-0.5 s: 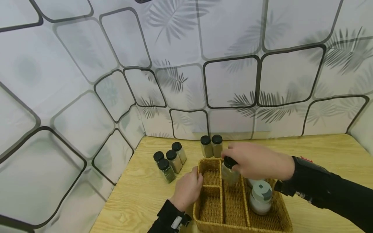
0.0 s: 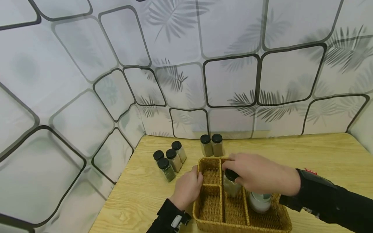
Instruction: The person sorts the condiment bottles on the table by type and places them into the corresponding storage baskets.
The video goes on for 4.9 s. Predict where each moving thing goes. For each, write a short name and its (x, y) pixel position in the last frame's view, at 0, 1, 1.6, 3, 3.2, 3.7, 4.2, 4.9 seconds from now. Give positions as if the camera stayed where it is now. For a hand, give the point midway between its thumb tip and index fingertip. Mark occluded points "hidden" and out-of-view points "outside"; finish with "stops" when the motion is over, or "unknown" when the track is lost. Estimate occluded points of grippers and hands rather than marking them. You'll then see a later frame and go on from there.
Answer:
glass spice jar with black lid: (232, 183) (231, 207) (231, 212) (233, 213) (233, 213) (233, 212) (233, 208) (233, 208)
right hand: (230, 178) (227, 203) (228, 209) (230, 210) (229, 209) (228, 209) (228, 205) (241, 181)

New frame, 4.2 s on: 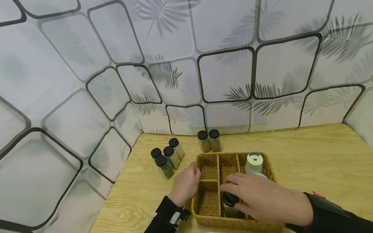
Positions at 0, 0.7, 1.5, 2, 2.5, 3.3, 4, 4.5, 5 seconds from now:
right hand: (226, 201) (238, 176) (254, 155) (263, 143) (265, 144) (261, 148) (257, 153) stops

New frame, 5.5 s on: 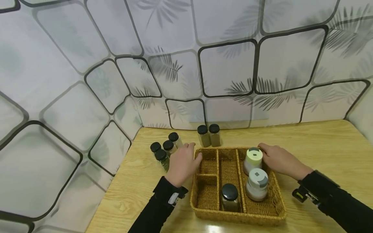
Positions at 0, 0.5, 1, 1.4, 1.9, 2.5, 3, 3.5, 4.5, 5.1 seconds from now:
glass spice jar with black lid: (203, 136) (203, 136) (203, 136) (206, 136) (206, 136) (204, 131) (201, 128) (203, 128) (223, 144) (229, 158)
left hand: (198, 148) (198, 130) (202, 130) (204, 132) (202, 134) (200, 127) (199, 122) (202, 120) (224, 138) (231, 153)

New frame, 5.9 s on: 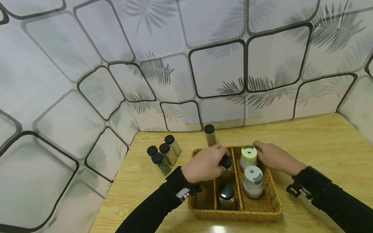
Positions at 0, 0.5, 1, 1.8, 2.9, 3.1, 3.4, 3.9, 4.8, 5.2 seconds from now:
left hand: (226, 162) (226, 166) (227, 167) (227, 169) (228, 158) (226, 151) (220, 137) (213, 127) (213, 127) (215, 129)

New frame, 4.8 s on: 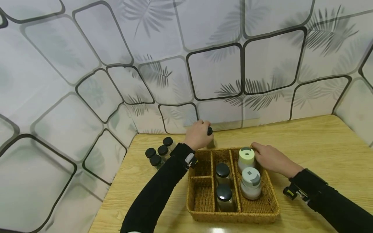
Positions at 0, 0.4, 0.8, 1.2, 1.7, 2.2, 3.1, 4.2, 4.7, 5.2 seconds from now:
glass spice jar with black lid: (210, 138) (211, 138) (211, 138) (211, 138) (211, 137) (210, 135) (216, 130) (222, 144) (223, 150) (223, 153)
left hand: (211, 129) (213, 131) (212, 129) (210, 130) (211, 130) (211, 128) (218, 121) (226, 136) (227, 142) (226, 148)

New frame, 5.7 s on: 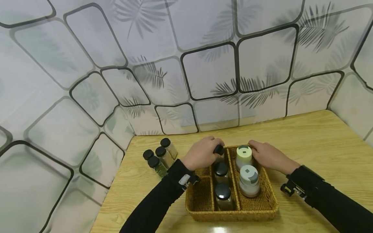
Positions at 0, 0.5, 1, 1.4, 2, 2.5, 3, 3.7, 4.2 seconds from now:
left hand: (222, 150) (223, 152) (223, 152) (223, 152) (223, 152) (223, 153) (224, 152) (221, 147) (207, 144)

